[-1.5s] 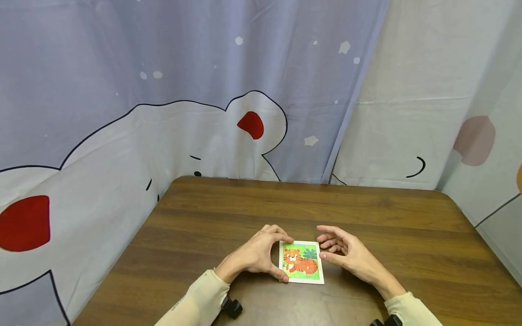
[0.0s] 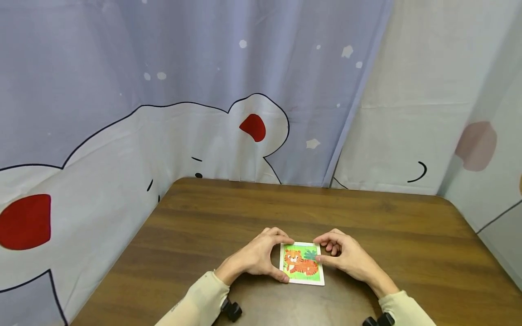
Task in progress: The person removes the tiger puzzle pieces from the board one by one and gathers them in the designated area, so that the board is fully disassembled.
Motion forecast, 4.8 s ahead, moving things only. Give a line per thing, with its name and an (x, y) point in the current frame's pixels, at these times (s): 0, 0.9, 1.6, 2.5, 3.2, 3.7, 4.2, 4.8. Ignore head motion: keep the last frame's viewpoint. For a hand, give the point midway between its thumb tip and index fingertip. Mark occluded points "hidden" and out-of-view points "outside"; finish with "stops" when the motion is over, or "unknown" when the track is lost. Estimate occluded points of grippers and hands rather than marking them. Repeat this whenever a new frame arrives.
green puzzle corner piece with teal leaves: (311, 252) (311, 252) (311, 251) (311, 251) (312, 251) (313, 250) (316, 246) (334, 235)
right hand: (311, 249) (307, 251) (306, 250) (306, 250) (310, 249) (311, 248) (315, 244) (332, 235)

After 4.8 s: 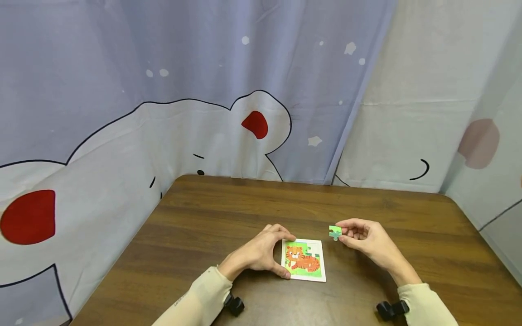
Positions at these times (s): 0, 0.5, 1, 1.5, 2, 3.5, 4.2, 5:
green puzzle corner piece with teal leaves: (335, 233) (353, 230) (369, 235) (381, 239) (384, 243) (382, 248) stops
right hand: (333, 232) (352, 230) (368, 234) (380, 238) (383, 240) (384, 236) (362, 227) (324, 234)

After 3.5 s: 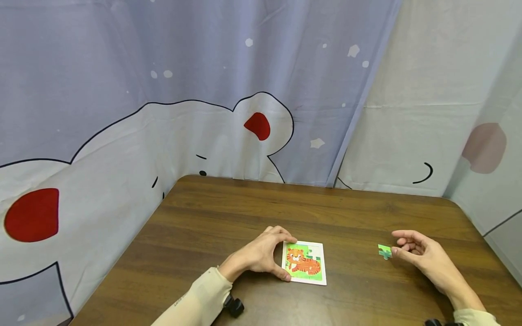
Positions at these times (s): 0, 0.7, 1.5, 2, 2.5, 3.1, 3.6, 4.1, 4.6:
right hand: (387, 240) (364, 230) (326, 236) (315, 247) (312, 258) stops

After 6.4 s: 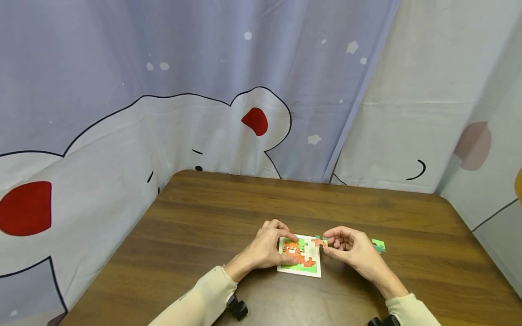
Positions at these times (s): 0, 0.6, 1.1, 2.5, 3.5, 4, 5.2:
orange and teal puzzle edge piece: (321, 242) (353, 227) (379, 234) (381, 262) stops
right hand: (320, 242) (353, 228) (379, 235) (380, 259) (388, 243) (368, 234) (311, 248)

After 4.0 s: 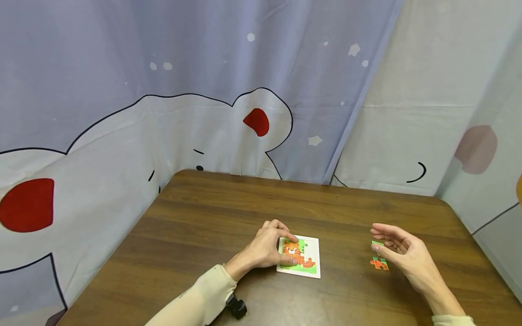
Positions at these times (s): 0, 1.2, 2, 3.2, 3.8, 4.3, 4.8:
orange and green puzzle corner piece: (310, 267) (310, 267) (310, 267) (312, 263) (311, 262) (311, 261) (325, 254)
right hand: (368, 235) (311, 249) (306, 262) (306, 264) (305, 262) (306, 260) (321, 251)

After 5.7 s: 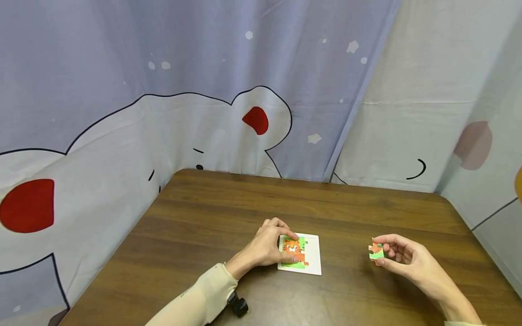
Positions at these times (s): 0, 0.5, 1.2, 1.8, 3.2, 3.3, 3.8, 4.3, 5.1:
orange and green puzzle corner piece: (376, 252) (388, 268) (385, 275) stops
right hand: (370, 249) (383, 264) (379, 271) (380, 268) (372, 232) (364, 230) (322, 226) (306, 233) (303, 243)

